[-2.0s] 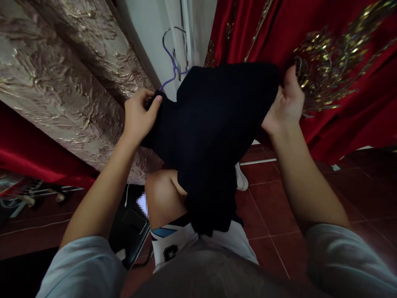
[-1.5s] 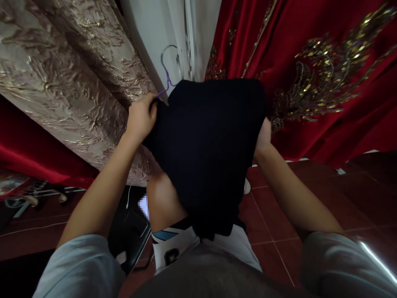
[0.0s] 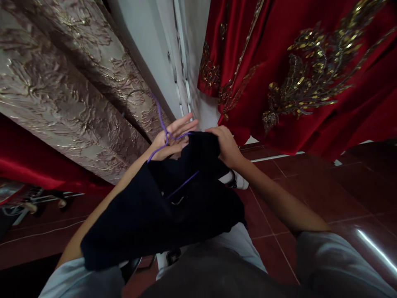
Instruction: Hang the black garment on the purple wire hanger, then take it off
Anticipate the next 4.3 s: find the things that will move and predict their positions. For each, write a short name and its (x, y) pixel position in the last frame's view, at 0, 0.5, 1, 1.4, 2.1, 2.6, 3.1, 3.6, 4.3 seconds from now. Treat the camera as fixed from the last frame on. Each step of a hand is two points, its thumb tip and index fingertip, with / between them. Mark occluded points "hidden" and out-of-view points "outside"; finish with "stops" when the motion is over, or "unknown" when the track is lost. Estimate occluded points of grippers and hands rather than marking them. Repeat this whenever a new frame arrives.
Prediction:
black garment: (174, 203) (191, 145) (199, 143) (199, 144) (199, 149) (202, 152) (214, 142) (208, 187) (200, 173)
purple wire hanger: (172, 149) (187, 83) (191, 96) stops
left hand: (191, 143)/(194, 123) (169, 146)/(165, 140) (176, 166)/(180, 160) (187, 174)/(182, 166) (206, 174)/(206, 175) (201, 117)/(198, 117) unknown
right hand: (208, 154)/(205, 133) (219, 108)/(229, 78) (196, 162)/(200, 160) (204, 169)/(205, 182) (202, 108)/(200, 120) (202, 117)/(206, 126) (189, 147)/(192, 154) (200, 160)/(202, 151) (199, 120)/(204, 126)

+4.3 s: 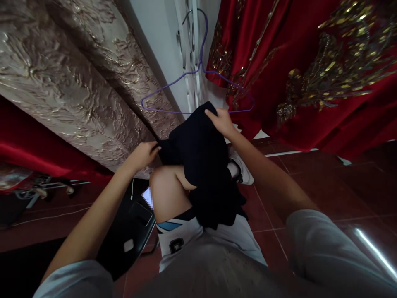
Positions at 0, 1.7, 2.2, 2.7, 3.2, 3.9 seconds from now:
black garment: (205, 166) (220, 145) (216, 136) (224, 122) (195, 179) (201, 140)
purple wire hanger: (200, 84) (198, 70) (201, 70) (224, 15) (164, 144) (187, 72)
left hand: (159, 147)/(157, 152) (173, 84)/(171, 87) (163, 93)/(164, 94) (170, 86)/(165, 75) (166, 149)/(173, 149) (183, 147)/(187, 133)
right hand: (206, 110)/(211, 117) (268, 79)/(262, 96) unknown

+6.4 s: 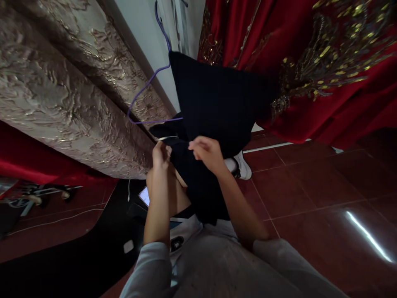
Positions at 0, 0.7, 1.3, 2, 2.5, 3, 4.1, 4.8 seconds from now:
black garment: (208, 132) (207, 177) (195, 158) (199, 155) (211, 125) (208, 127) (184, 147) (196, 139)
purple wire hanger: (166, 83) (166, 83) (166, 83) (183, 77) (171, 65) (167, 58) (205, 78) (194, 68)
left hand: (167, 135)/(165, 142) (196, 157)/(199, 160) (134, 141)/(137, 143) (147, 104)/(146, 95) (142, 87)/(139, 82) (145, 79)/(144, 90) (146, 123)/(158, 122) (171, 158)/(168, 159)
right hand: (192, 144)/(194, 152) (200, 138)/(199, 140) (207, 109)/(212, 112) (223, 112)/(221, 101) unknown

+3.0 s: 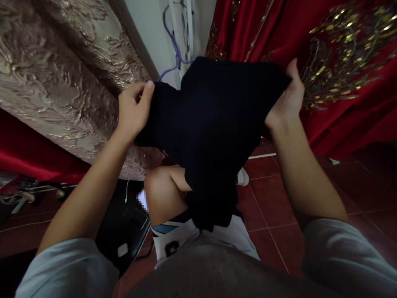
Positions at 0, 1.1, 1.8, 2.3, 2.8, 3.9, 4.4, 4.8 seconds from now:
black garment: (211, 132) (186, 150) (199, 144) (203, 141) (202, 135) (210, 135) (203, 135) (201, 136)
purple wire hanger: (178, 68) (211, 86) (200, 82) stops
left hand: (155, 85)/(152, 95) (152, 126)/(162, 125) (173, 161)/(170, 161) (182, 169)/(178, 167) (177, 168)/(176, 164) (207, 159)/(200, 144) (209, 176)/(210, 177) (206, 174)/(207, 177)
right hand: (252, 75)/(237, 87) (230, 129)/(244, 99) (217, 135)/(231, 116) (217, 148)/(210, 147) (202, 165)/(204, 163) (205, 183)/(202, 173) (210, 174)/(208, 165) (214, 166)/(215, 167)

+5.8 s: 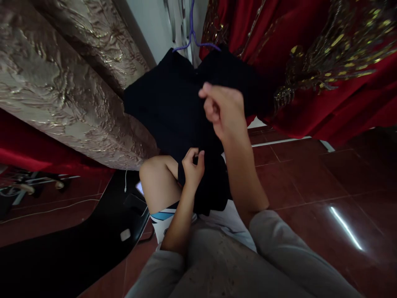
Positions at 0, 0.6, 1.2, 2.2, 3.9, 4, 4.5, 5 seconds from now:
black garment: (198, 124) (206, 127) (216, 115) (205, 159) (204, 139) (206, 136) (214, 127) (209, 173)
purple wire hanger: (194, 50) (194, 50) (194, 50) (194, 50) (188, 50) (189, 50) (191, 29) (158, 84)
left hand: (202, 152)/(201, 158) (203, 72)/(202, 80) (167, 123)/(168, 122) (180, 148)/(176, 147) (161, 67)/(161, 61) (159, 67)/(160, 65) (162, 73)/(159, 49) (160, 82)/(170, 85)
right hand: (203, 79)/(200, 100) (206, 84)/(208, 100) (200, 120)/(201, 128) (197, 108)/(204, 112) unknown

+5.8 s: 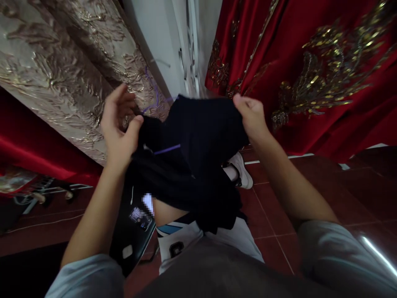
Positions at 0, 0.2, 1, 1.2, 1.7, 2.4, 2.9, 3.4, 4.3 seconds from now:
black garment: (195, 161) (196, 134) (205, 142) (206, 143) (206, 140) (201, 145) (204, 147) (214, 142) (208, 172)
purple wire hanger: (158, 114) (177, 63) (191, 91) stops
left hand: (145, 116)/(131, 92) (152, 136)/(147, 120) (201, 163)/(189, 152) (199, 165)/(184, 153) (203, 169)/(193, 158) (210, 165)/(205, 162) (198, 108)/(199, 105) (160, 130)/(162, 138) (179, 164)/(173, 163)
right hand: (235, 94)/(235, 111) (253, 66)/(251, 87) (206, 166)/(206, 170) (202, 165)/(202, 173) (206, 166)/(206, 174) (201, 118)/(201, 128) (199, 106)/(202, 116) (192, 145)/(197, 150) (198, 129)/(199, 127)

